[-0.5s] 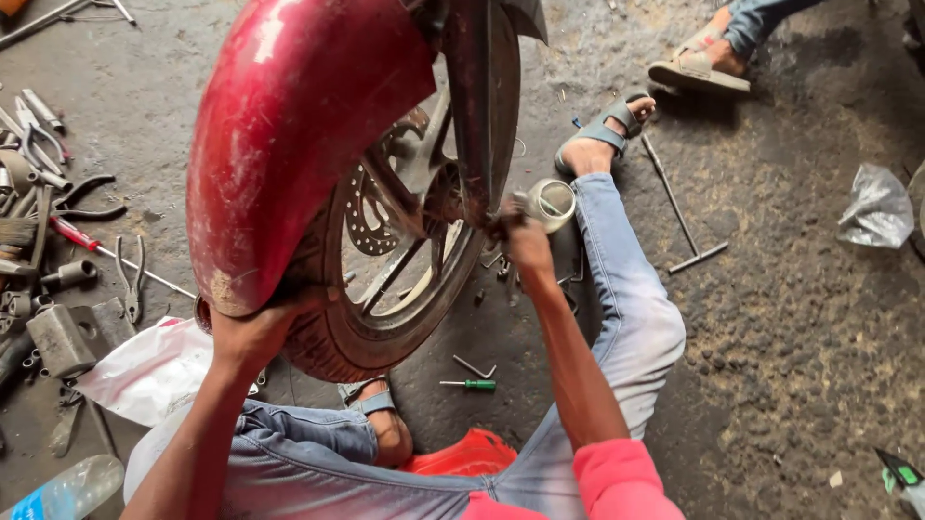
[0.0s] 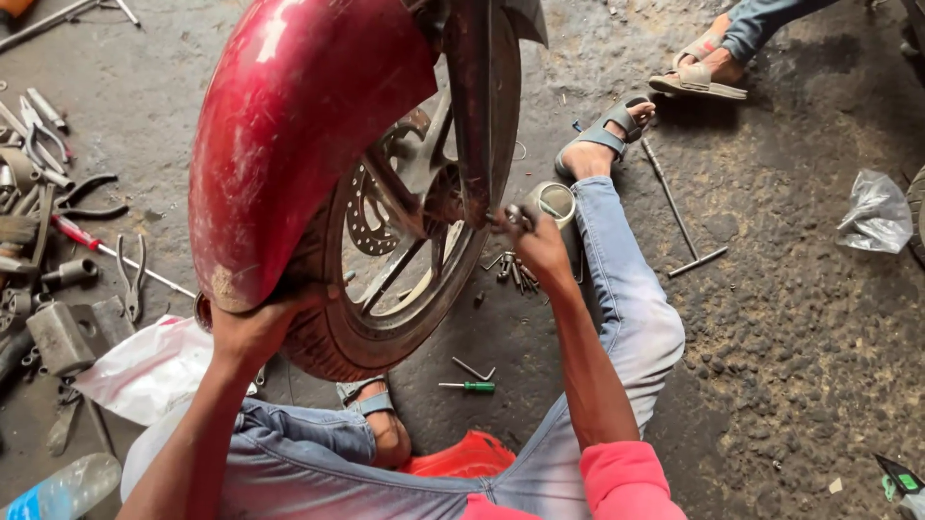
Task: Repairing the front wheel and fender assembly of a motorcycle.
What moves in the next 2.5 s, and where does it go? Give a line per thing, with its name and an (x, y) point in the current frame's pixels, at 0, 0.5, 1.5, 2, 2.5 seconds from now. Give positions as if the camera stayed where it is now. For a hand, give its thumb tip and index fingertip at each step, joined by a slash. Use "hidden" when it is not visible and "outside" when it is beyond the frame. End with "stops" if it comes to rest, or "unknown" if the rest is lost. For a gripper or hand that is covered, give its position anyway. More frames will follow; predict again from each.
metal wrench: (516, 221) (513, 220) (536, 301) (549, 299) (542, 309)
right hand: (508, 219)/(501, 208) (486, 226)/(502, 211) (512, 286)/(520, 292) (554, 288)/(546, 290) (563, 299)/(525, 310)

